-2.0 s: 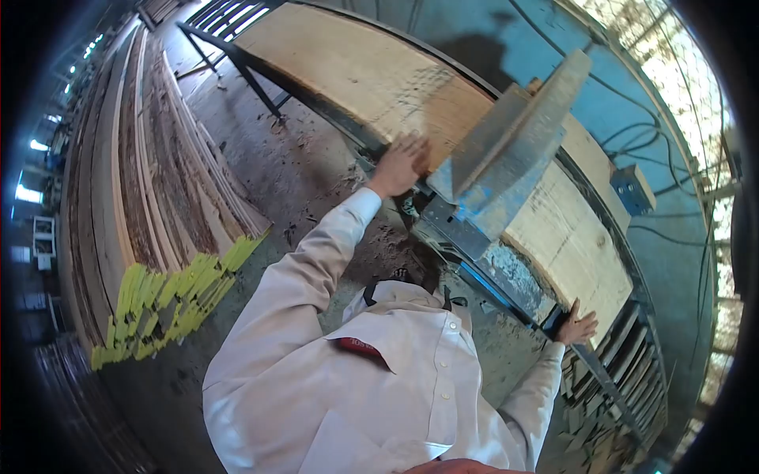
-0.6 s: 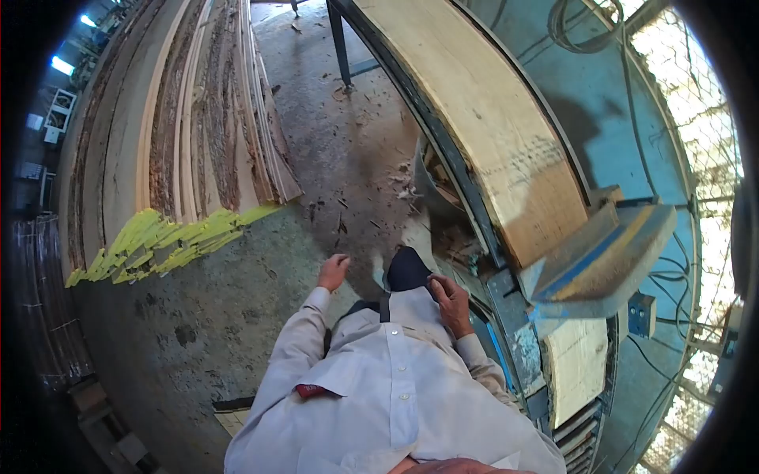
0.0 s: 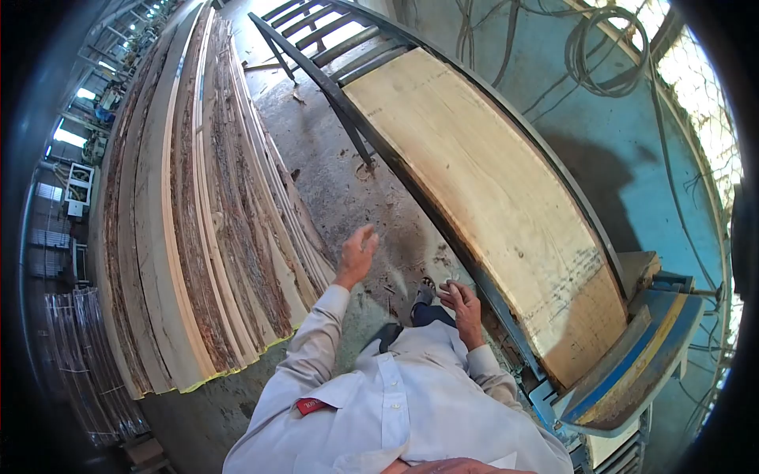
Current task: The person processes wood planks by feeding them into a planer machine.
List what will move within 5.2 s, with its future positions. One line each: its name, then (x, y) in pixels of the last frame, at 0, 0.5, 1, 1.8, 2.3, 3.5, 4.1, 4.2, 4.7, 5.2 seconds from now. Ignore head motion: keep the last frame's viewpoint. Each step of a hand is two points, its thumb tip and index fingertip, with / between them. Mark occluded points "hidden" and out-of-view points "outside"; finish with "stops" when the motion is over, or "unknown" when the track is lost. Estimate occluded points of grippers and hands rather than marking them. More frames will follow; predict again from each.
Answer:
wide pale wood plank with bark edges: (557, 282) (556, 276) (552, 278) (510, 309) (516, 315) (514, 312) (521, 319) (515, 318) (507, 346) (508, 338)
left hand: (377, 238)/(372, 228) (353, 99)/(350, 90) (385, 73)/(379, 77) (316, 124)/(322, 133) (317, 131)/(323, 136) (555, 298)/(557, 275) (560, 297)/(554, 273) (557, 301)/(551, 277) (543, 318)/(545, 295) (536, 319)/(541, 297)
right hand: (454, 287)/(448, 283) (471, 253)/(456, 247) (463, 240)/(453, 242) (427, 310)/(432, 302) (433, 320)/(435, 309) (530, 429)/(532, 421) (549, 427)/(537, 423) (548, 428)/(538, 423) (541, 438)/(537, 426) (558, 435)/(561, 421)

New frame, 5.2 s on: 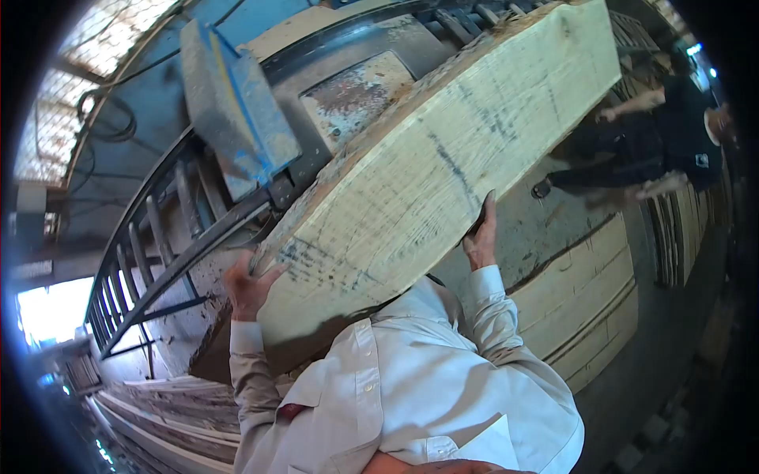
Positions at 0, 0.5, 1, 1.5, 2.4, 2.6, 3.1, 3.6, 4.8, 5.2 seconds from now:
wide pale wood plank with bark edges: (358, 242) (341, 268) (365, 295) (345, 266) (252, 247) (253, 265) (276, 267) (467, 369) (367, 422) (394, 386)
left hand: (284, 266)/(259, 259) (294, 285)/(268, 285) (322, 312)/(299, 302) (335, 292)/(321, 291) (271, 394)/(230, 370) (241, 427)/(169, 381) (160, 422)/(123, 379) unknown
right hand: (493, 194)/(476, 182) (500, 175)/(486, 155) (549, 93)/(541, 77) (418, 148)/(406, 139) (355, 201)/(341, 173) (352, 196)/(339, 174) (405, 177)/(387, 169) (472, 264)/(462, 273) (395, 391)/(400, 366) (420, 393)/(437, 357)

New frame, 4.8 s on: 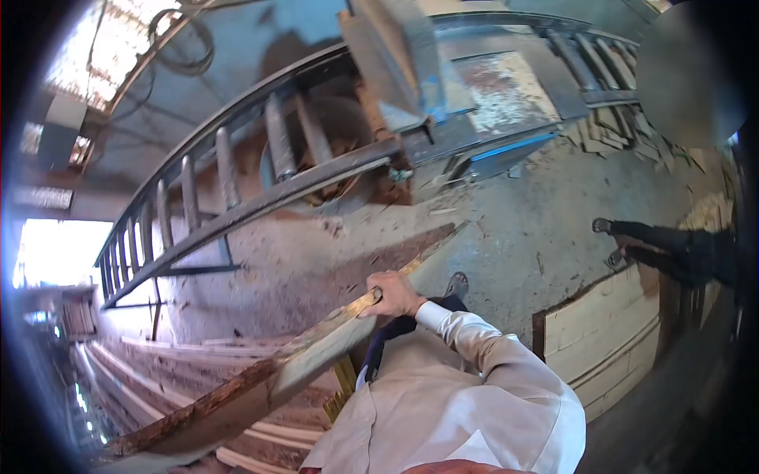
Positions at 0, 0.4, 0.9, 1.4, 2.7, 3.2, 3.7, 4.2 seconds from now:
wide pale wood plank with bark edges: (323, 341) (366, 307) (443, 247) (407, 234) (370, 212) (392, 161) (359, 123) (361, 127)
left hand: (175, 452)/(167, 440) (197, 390)/(190, 387) (231, 355)/(237, 346) (224, 351)/(235, 341) (244, 339)/(229, 335) (218, 285)/(228, 280) (204, 237)/(210, 240) (277, 219)/(240, 202)
right hand: (363, 314)/(377, 291) (376, 294)/(411, 269) (405, 208)/(444, 193) (356, 184)/(393, 166) (448, 191)/(482, 177) (509, 134)/(509, 138) (485, 126)/(488, 132) (478, 144)/(499, 139)

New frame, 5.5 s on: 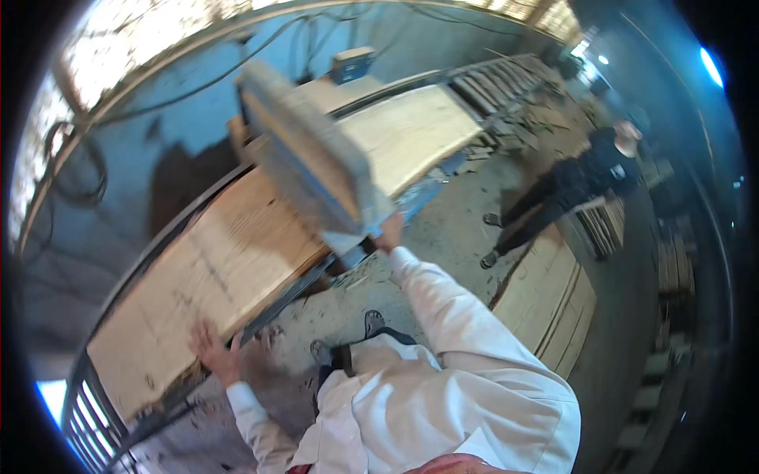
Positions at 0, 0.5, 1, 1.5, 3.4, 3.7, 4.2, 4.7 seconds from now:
wide pale wood plank with bark edges: (291, 207) (294, 193) (281, 203) (281, 203) (296, 210) (300, 211) (374, 167) (381, 157)
left hand: (236, 339)/(207, 320) (237, 341)/(211, 324) (390, 309)/(378, 306) (455, 248)/(446, 243) (392, 187)/(385, 188) (405, 182)/(405, 183) (468, 144)/(465, 143) (480, 137)/(473, 135)
right hand: (372, 233)/(385, 212) (375, 220)/(392, 205) (462, 296)/(457, 296) (491, 236)/(488, 242) (480, 123)/(472, 131) (485, 126)/(477, 130) (508, 109)/(503, 109) (510, 117)/(506, 108)

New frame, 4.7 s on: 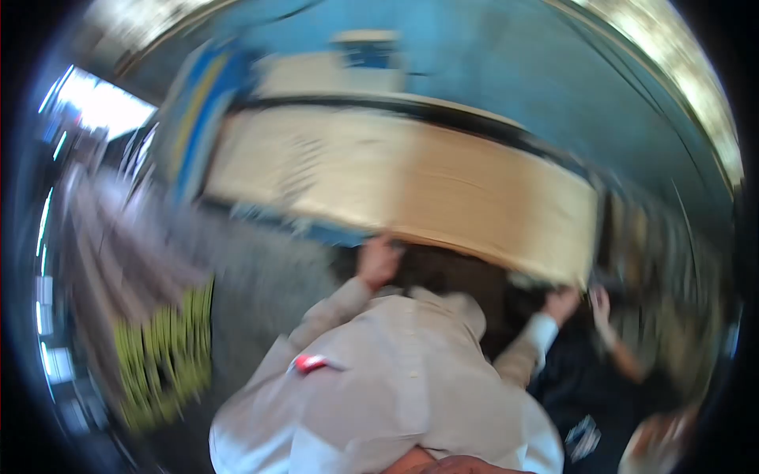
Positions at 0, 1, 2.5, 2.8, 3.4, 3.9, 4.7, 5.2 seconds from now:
wide pale wood plank with bark edges: (320, 166) (333, 169) (363, 180) (364, 177) (365, 179) (374, 173) (377, 174) (392, 178)
left hand: (398, 248)/(397, 236) (416, 233)/(422, 235) (301, 151)/(295, 130) (311, 150)/(306, 128) (321, 155)/(316, 135) (342, 162)/(334, 141) (364, 181)/(366, 165) (360, 167)/(360, 145)
right hand: (554, 288)/(568, 271) (589, 271)/(581, 274) (462, 310)/(475, 317) (456, 311)/(469, 317) (455, 304)/(467, 309) (460, 293)/(466, 294) (440, 256)/(441, 258) (440, 252)/(438, 256)

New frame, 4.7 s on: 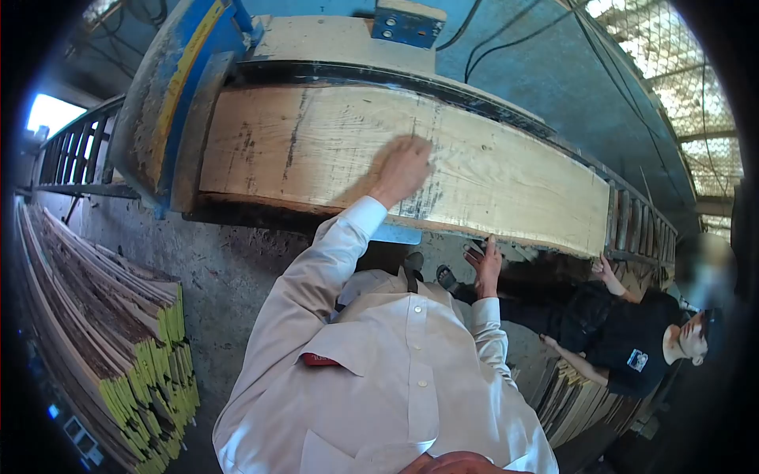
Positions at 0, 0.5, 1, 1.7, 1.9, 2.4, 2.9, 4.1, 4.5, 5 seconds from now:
wide pale wood plank with bark edges: (397, 154) (419, 158) (428, 156) (421, 161) (419, 161) (406, 159) (406, 159) (404, 152) (383, 144) (392, 146)
left hand: (432, 168)/(430, 149) (422, 151)/(421, 126) (431, 192)/(435, 163) (428, 196)/(431, 172) (424, 206)/(427, 181) (414, 215)/(418, 189) (385, 216)/(390, 196) (377, 225)/(373, 190) stops
right hand: (493, 238)/(484, 239) (497, 235)/(485, 238) (496, 237)/(484, 243) (495, 239)/(482, 240) (496, 239)/(481, 241) (492, 240)/(479, 236) (481, 240)/(472, 234) (452, 171)/(420, 162) (449, 163)/(416, 145) (446, 167)/(417, 156)

